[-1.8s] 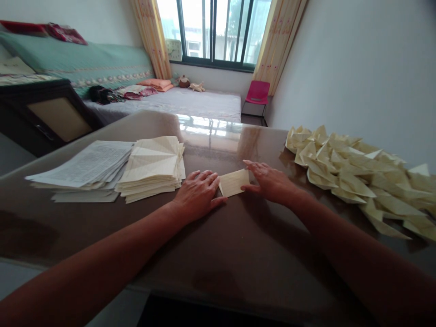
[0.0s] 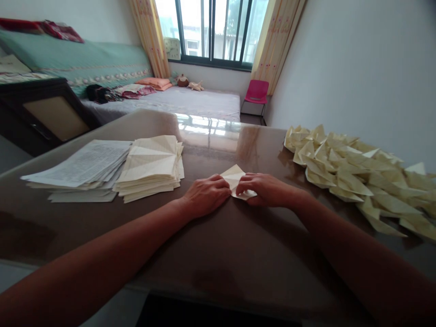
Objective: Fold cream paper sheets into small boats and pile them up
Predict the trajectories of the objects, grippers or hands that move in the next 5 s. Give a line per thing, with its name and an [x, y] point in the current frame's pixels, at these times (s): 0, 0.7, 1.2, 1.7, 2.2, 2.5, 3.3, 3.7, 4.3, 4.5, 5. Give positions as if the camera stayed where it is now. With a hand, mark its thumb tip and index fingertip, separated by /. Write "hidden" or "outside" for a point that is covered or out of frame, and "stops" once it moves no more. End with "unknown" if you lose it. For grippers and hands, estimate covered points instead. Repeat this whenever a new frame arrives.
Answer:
left hand: [229, 195]/[231, 196] [223, 198]/[231, 196] [223, 197]/[230, 195] [226, 200]/[235, 193] [229, 200]/[234, 195] [231, 202]/[239, 195] [230, 201]/[241, 193] [224, 193]/[232, 182] [225, 200]/[236, 184] [224, 198]/[235, 193] [233, 206]/[241, 198]
right hand: [249, 200]/[238, 197] [242, 185]/[249, 190] [241, 185]/[249, 188] [241, 185]/[249, 188] [241, 185]/[248, 188] [241, 185]/[247, 186] [257, 205]/[256, 207] [246, 190]/[241, 190] [242, 183]/[232, 180] [243, 184]/[230, 179] [241, 190]/[234, 190]

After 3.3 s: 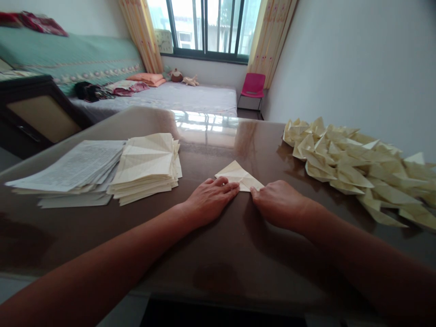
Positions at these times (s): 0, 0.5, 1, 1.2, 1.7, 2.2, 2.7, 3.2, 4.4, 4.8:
folded cream paper sheet: [238, 178] [234, 175] [232, 179] [234, 181] [233, 186] [233, 183] [233, 181] [230, 181] [230, 183] [231, 179]
left hand: [231, 199]/[241, 190] [224, 191]/[232, 179] [225, 198]/[236, 181] [224, 196]/[235, 191] [234, 203]/[242, 195] [236, 195]/[234, 199] [234, 187]/[224, 197] [230, 188]/[219, 194] [226, 185]/[234, 179] [238, 213]/[242, 185]
right hand: [258, 202]/[257, 204] [247, 187]/[242, 187] [242, 180]/[232, 177] [243, 181]/[229, 177] [242, 187]/[234, 188] [250, 192]/[245, 194] [242, 193]/[242, 194] [236, 190]/[240, 191] [237, 189]/[234, 181] [238, 187]/[235, 180]

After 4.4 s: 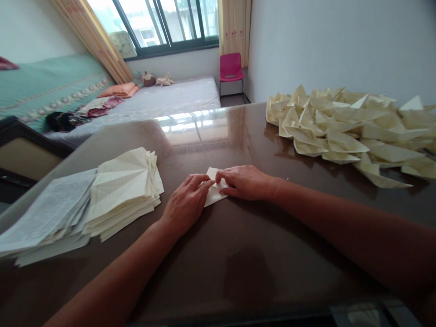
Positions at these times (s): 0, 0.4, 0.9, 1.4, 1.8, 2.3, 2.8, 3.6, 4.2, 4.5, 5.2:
folded cream paper sheet: [214, 187] [214, 182] [214, 182] [214, 182] [215, 185] [216, 186] [210, 186] [213, 177] [228, 196] [222, 191] [218, 194]
left hand: [209, 192]/[217, 182] [228, 218]/[226, 186] [228, 220]/[227, 189] [227, 220]/[226, 190] [223, 222]/[221, 191] [214, 205]/[220, 196] [213, 205]/[207, 176] [195, 185]/[193, 164] [212, 199]/[219, 197] [218, 211]/[218, 194] [213, 211]/[217, 191]
right hand: [222, 191]/[219, 183] [223, 189]/[220, 181] [230, 195]/[224, 182] [234, 210]/[227, 200] [237, 211]/[234, 206] [223, 184]/[223, 174] [220, 192]/[213, 173] [219, 188]/[214, 175] [226, 188]/[222, 176] [223, 178]/[223, 177] [230, 200]/[213, 187]

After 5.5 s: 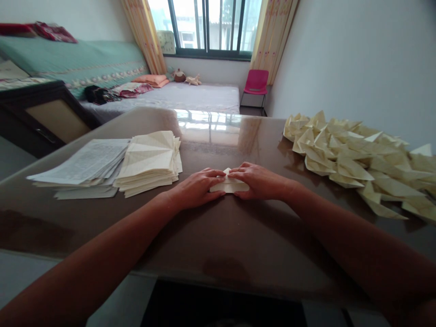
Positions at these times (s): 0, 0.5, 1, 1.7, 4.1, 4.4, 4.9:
folded cream paper sheet: [229, 183] [228, 183] [230, 184] [232, 183] [233, 182] [246, 183] [240, 181]
left hand: [223, 194]/[230, 181] [224, 190]/[228, 185] [222, 182]/[222, 187] [220, 179]/[225, 174] [221, 191]/[219, 192] [234, 185]/[232, 186] [231, 180]/[229, 181]
right hand: [238, 193]/[227, 182] [239, 192]/[233, 186] [240, 180]/[238, 184] [242, 178]/[242, 179] [254, 199]/[250, 198] [254, 183]/[255, 189] [249, 174]/[248, 175]

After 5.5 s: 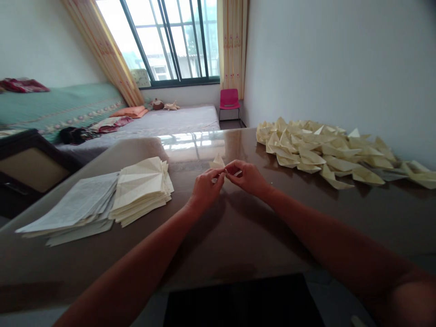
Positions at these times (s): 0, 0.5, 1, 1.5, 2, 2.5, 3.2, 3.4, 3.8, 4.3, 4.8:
folded cream paper sheet: [219, 166] [229, 175] [224, 184] [227, 183] [230, 183] stops
left hand: [225, 175]/[226, 171] [221, 175]/[219, 178] [216, 183]/[215, 186] [217, 191]/[216, 193] [225, 191]/[219, 187] [225, 192]/[219, 187] [223, 196]/[219, 194] [218, 195]/[218, 198] [223, 194]/[220, 190] [219, 188]/[220, 193] [218, 183]/[219, 179]
right hand: [228, 175]/[225, 172] [242, 168]/[230, 163] [236, 185]/[222, 185] [238, 184]/[226, 182] [241, 184]/[245, 180] [242, 180]/[243, 179] [245, 184]/[242, 184] [245, 193]/[241, 184] [242, 186]/[238, 183] [244, 182]/[246, 186] [240, 180]/[241, 180]

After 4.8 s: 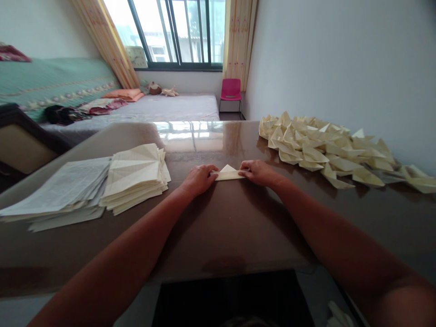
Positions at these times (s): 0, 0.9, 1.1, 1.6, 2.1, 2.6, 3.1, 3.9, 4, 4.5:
left hand: [217, 175]/[218, 171] [225, 184]/[234, 179] [226, 185]/[234, 179] [224, 184]/[228, 181] [224, 180]/[220, 183] [223, 179]/[222, 178] [224, 178]/[225, 166] [223, 172]/[220, 174] [223, 173]/[221, 173] [216, 166]/[214, 164]
right hand: [240, 173]/[241, 174] [241, 173]/[240, 169] [239, 180]/[237, 181] [251, 183]/[249, 187] [240, 174]/[245, 174] [238, 180]/[239, 176] [235, 180]/[231, 170] [232, 176]/[231, 174] [232, 175]/[232, 175] [239, 170]/[240, 171]

